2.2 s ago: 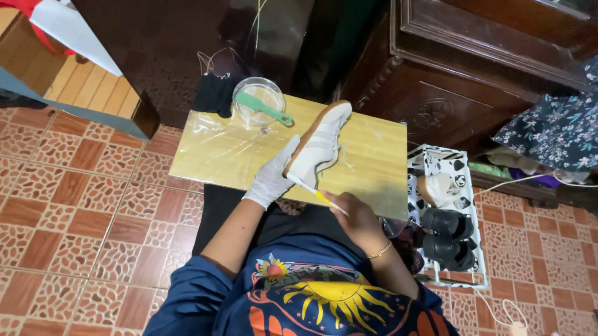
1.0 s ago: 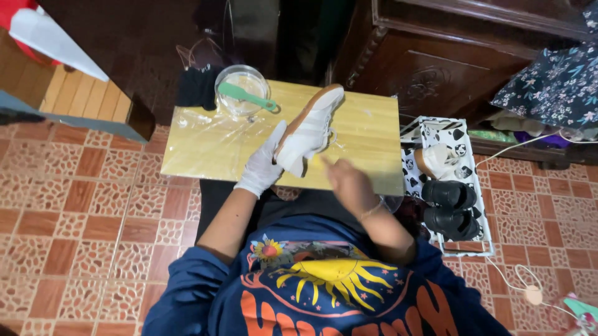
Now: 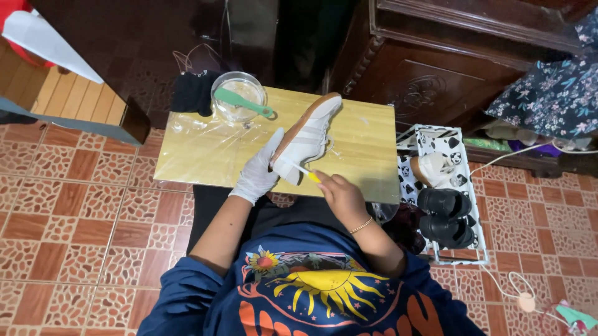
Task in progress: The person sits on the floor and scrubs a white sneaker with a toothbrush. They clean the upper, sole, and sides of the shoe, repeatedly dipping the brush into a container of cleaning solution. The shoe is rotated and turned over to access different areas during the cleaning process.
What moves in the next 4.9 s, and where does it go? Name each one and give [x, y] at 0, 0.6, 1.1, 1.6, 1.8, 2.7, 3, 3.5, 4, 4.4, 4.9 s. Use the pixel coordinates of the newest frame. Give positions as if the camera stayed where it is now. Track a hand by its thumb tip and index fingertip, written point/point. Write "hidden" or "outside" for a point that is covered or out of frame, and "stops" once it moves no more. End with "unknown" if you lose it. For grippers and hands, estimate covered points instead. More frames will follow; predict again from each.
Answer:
white sneaker with gum sole: [306, 138] [306, 140] [309, 137] [307, 139] [306, 136] [301, 165] [302, 165] [302, 151] [299, 138] [298, 142] [303, 148]
white and yellow toothbrush: [308, 174] [320, 168] [304, 182] [327, 151] [303, 171] [345, 149] [343, 154] [351, 146] [342, 146] [343, 153] [323, 172]
left hand: [278, 170]/[280, 134] [285, 177]/[275, 137] [280, 165]/[275, 133] [284, 170]/[277, 136] [283, 169]/[276, 135] [274, 181]/[271, 150] [275, 184]/[272, 152] [273, 170]/[271, 139] [275, 157]/[271, 129] [274, 162]/[269, 133] [275, 165]/[271, 139]
right hand: [322, 183]/[319, 173] [327, 180]/[324, 167] [316, 188]/[311, 177] [330, 168]/[328, 157] [313, 183]/[310, 170] [351, 165]/[346, 154] [352, 171]/[347, 163] [358, 166]/[355, 156] [342, 161]/[342, 152] [345, 167]/[345, 158] [331, 180]/[334, 175]

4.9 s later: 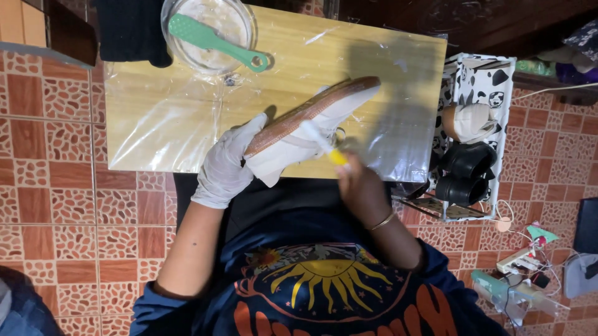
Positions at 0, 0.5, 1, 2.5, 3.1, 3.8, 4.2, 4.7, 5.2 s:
white and yellow toothbrush: [332, 152] [310, 172] [360, 141] [321, 116] [297, 176] [296, 164] [317, 153] [332, 146] [345, 133]
right hand: [343, 166]/[347, 156] [324, 181]/[328, 170] [362, 160]/[364, 149] [329, 136]/[331, 122] [309, 185]/[307, 184] [312, 173]/[313, 171] [333, 169]/[334, 171] [343, 156]/[345, 158] [350, 147]/[348, 149]

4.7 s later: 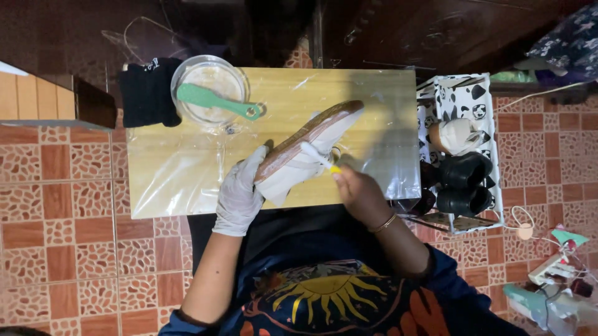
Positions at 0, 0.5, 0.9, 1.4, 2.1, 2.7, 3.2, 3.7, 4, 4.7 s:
white sneaker with gum sole: [305, 153] [305, 153] [306, 155] [299, 152] [298, 150] [300, 150] [300, 148] [294, 140] [293, 141] [286, 138]
white and yellow toothbrush: [329, 165] [338, 153] [324, 173] [349, 146] [345, 160] [335, 188] [338, 176] [332, 181] [341, 173] [369, 163]
left hand: [268, 170]/[262, 146] [267, 179]/[261, 150] [269, 179]/[263, 150] [269, 179]/[260, 146] [268, 181]/[259, 150] [271, 181]/[259, 143] [273, 187]/[266, 151] [271, 182]/[257, 147] [271, 184]/[257, 148] [263, 177]/[241, 145]
right hand: [339, 173]/[342, 175] [344, 165]/[344, 166] [331, 178]/[334, 182] [347, 159]/[351, 166] [347, 173]/[352, 173] [340, 194]/[350, 198] [340, 187]/[346, 187] [337, 191]/[345, 191] [346, 185]/[353, 185] [375, 177]/[379, 176]

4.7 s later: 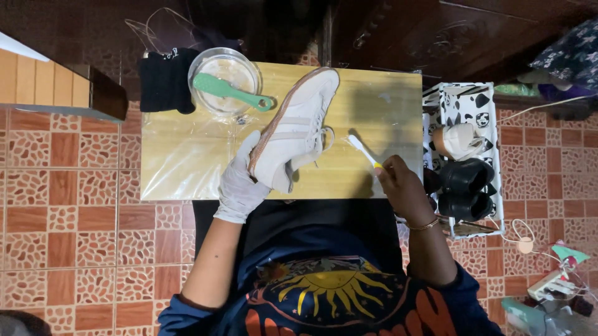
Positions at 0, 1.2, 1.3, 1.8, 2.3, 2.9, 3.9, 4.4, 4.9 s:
white sneaker with gum sole: [294, 130] [300, 129] [301, 129] [320, 128] [320, 127] [321, 132] [317, 126] [320, 127] [321, 130]
white and yellow toothbrush: [372, 160] [334, 109] [352, 132] [349, 149] [358, 137] [363, 167] [339, 154] [355, 141] [373, 132]
left hand: [272, 166]/[252, 135] [286, 183]/[259, 127] [292, 177]/[270, 127] [297, 158]/[292, 139] [297, 156]/[286, 137] [324, 170]/[309, 126] [300, 149]/[289, 137] [293, 156]/[288, 143] [298, 157]/[289, 140]
right hand: [377, 172]/[381, 173] [343, 133]/[342, 116] [357, 156]/[357, 142] [350, 169]/[353, 162] [358, 156]/[358, 147] [367, 179]/[368, 173] [341, 166]/[343, 162] [355, 155]/[357, 153] [371, 146]/[373, 142]

